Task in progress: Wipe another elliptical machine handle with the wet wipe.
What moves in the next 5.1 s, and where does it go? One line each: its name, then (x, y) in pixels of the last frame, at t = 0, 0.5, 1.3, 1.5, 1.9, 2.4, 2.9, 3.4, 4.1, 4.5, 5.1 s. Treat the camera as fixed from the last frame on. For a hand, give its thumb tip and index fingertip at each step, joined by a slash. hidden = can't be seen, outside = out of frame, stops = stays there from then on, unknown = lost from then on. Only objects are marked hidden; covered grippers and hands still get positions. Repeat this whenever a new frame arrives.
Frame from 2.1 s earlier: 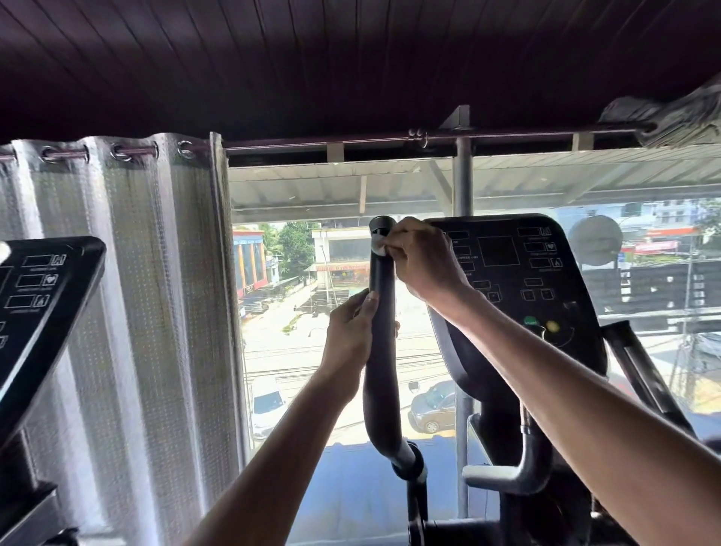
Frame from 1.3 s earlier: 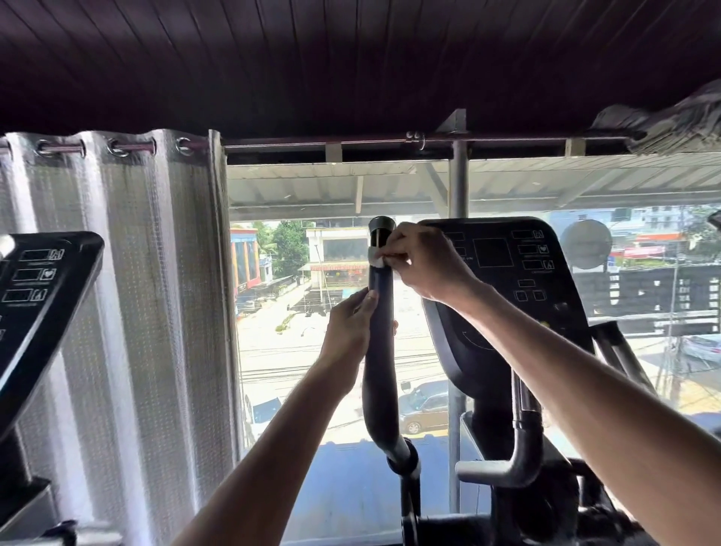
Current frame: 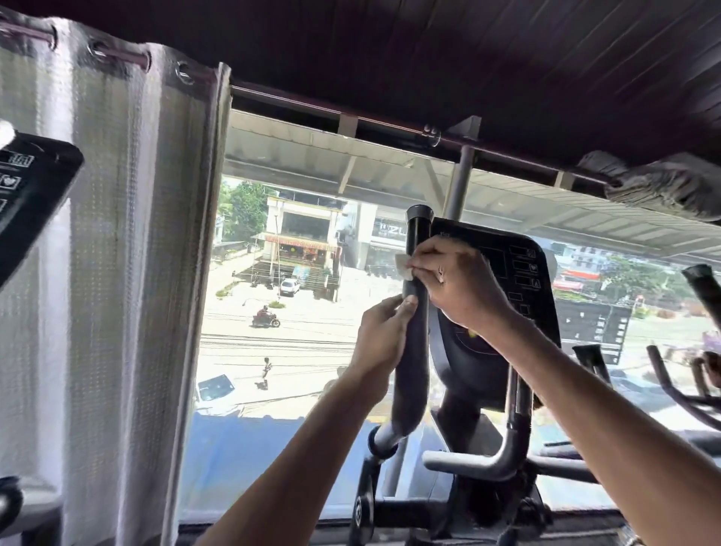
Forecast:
small white wet wipe: (403, 266) (397, 268) (395, 271) (410, 255) (400, 262) (421, 265) (406, 271) (403, 263) (415, 276) (410, 251) (439, 293)
left hand: (413, 300)/(427, 307) (406, 314)/(422, 305) (408, 322)/(420, 340) (409, 326)/(421, 341) (409, 322)/(420, 331) (414, 326)/(419, 332) (412, 330)/(419, 335) (409, 344)/(414, 342) stops
right hand: (419, 266)/(413, 261) (413, 267)/(406, 264) (409, 269)/(402, 269) (422, 259)/(418, 252) (408, 266)/(405, 265) (432, 269)/(423, 262) (407, 276)/(410, 268) (406, 270)/(407, 267) (414, 283)/(418, 285) (415, 257)/(418, 259) (435, 295)/(435, 297)

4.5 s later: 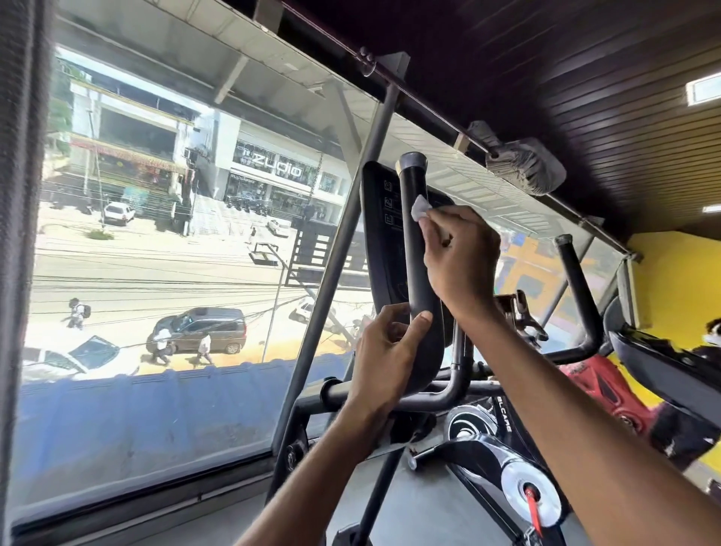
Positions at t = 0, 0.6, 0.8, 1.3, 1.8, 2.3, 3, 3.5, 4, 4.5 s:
small white wet wipe: (420, 208) (438, 255) (434, 249) (438, 231) (426, 195) (437, 253) (436, 263) (416, 267) (444, 292) (418, 310)
left hand: (431, 315)/(424, 309) (427, 315)/(420, 312) (418, 311)/(418, 319) (443, 300)/(428, 314) (441, 271)/(430, 265) (421, 282)/(425, 287) (412, 319)/(419, 333) (425, 352)/(429, 357) (423, 351)/(428, 345) (430, 373)/(426, 371)
right hand: (429, 216)/(425, 218) (437, 258)/(431, 259) (436, 259)/(433, 254) (441, 239)/(432, 237) (416, 195)/(417, 205) (435, 267)/(433, 260) (445, 274)/(438, 270) (417, 280)/(412, 286) (452, 305)/(449, 303) (438, 314)/(428, 305)

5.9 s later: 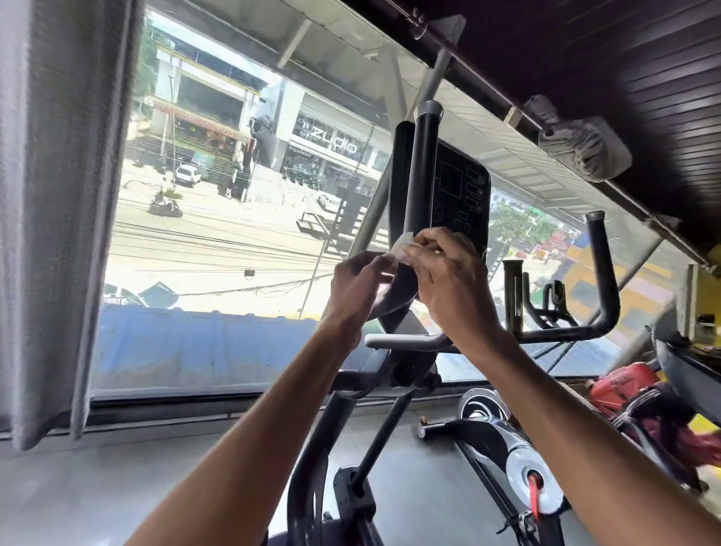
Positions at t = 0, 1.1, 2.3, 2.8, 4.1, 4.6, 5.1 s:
small white wet wipe: (400, 249) (388, 248) (396, 235) (405, 217) (397, 301) (405, 286) (405, 259)
left hand: (389, 265)/(399, 269) (397, 287)/(402, 280) (393, 288)/(402, 279) (393, 286)/(401, 279) (420, 280)/(404, 282) (423, 282)/(405, 283) (429, 246)/(410, 232)
right hand: (414, 253)/(411, 240) (403, 252)/(397, 258) (417, 229)/(403, 240) (418, 225)/(403, 222) (403, 304)/(398, 296) (410, 284)/(401, 282) (405, 247)/(406, 243)

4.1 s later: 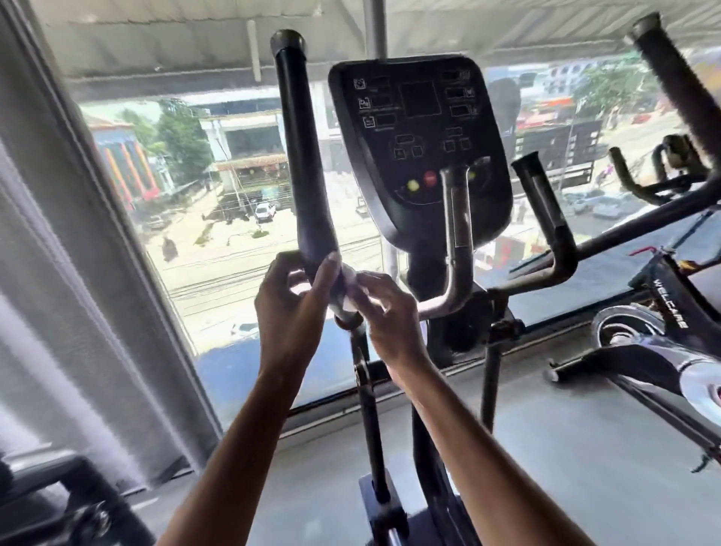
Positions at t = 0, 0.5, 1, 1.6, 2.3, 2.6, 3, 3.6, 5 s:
small white wet wipe: (348, 284) (340, 267) (325, 236) (314, 150) (312, 140) (350, 269) (344, 274) (349, 285) (350, 291)
left hand: (333, 258)/(326, 266) (337, 259)/(320, 268) (317, 216)/(299, 207) (318, 189)/(297, 180) (322, 200)/(295, 180) (326, 233)/(291, 203) (338, 262)/(320, 264) (352, 294)/(331, 288) (343, 301)/(338, 293)
right hand: (354, 285)/(352, 277) (344, 262)/(334, 263) (317, 223)/(316, 218) (313, 149)/(313, 150) (314, 143)/(311, 143) (346, 257)/(340, 257) (358, 279)/(350, 278) (357, 287)/(349, 287) (357, 288)/(350, 290)

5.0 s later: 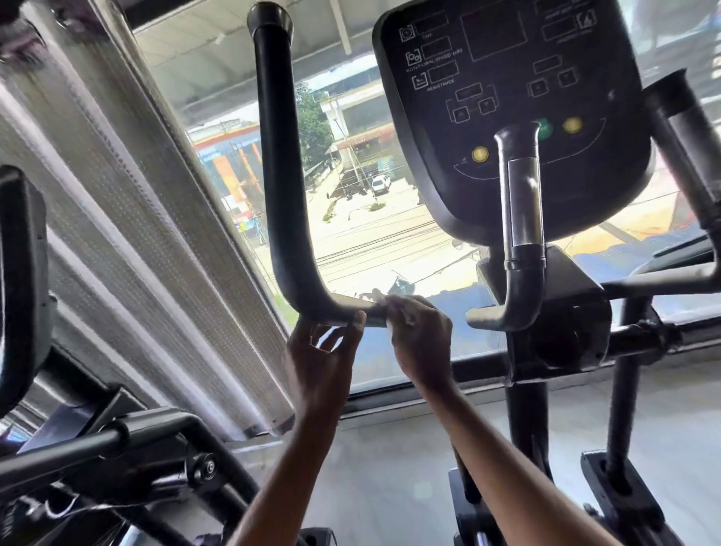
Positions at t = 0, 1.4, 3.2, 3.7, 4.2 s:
small white wet wipe: (380, 299) (349, 418) hidden hidden (329, 316)
left hand: (357, 318)/(348, 310) (340, 417)/(348, 411) unknown
right hand: (387, 297)/(380, 298) (358, 401)/(363, 396) unknown

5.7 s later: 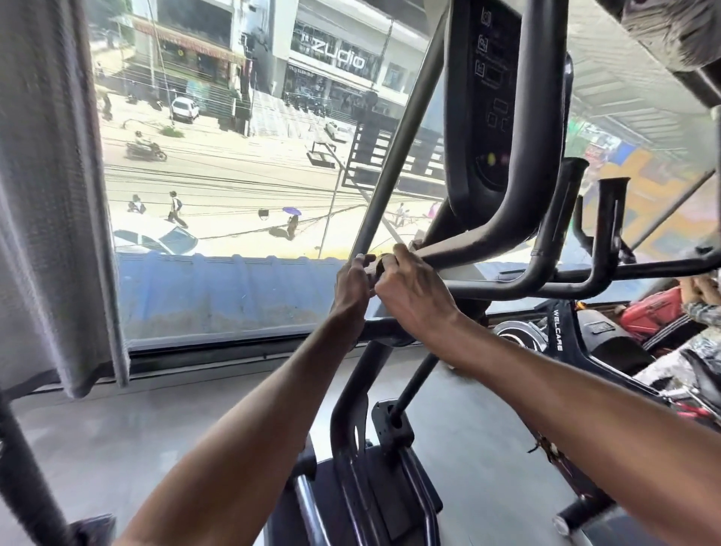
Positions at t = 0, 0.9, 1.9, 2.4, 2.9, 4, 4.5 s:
small white wet wipe: (373, 270) hidden (392, 244) (445, 236) (397, 246) (482, 210) (548, 177)
left hand: (363, 262)/(382, 262) (362, 276)/(376, 272) (382, 280)/(388, 273) (392, 283)/(407, 253) (383, 277)/(387, 260) (452, 240)/(482, 236) (498, 223)/(510, 199)
right hand: (411, 285)/(407, 275) (373, 268)/(377, 268) (380, 266)/(382, 265) (476, 262)/(467, 260) (391, 270)/(391, 271) (520, 231)/(496, 230) (566, 202)/(567, 169)

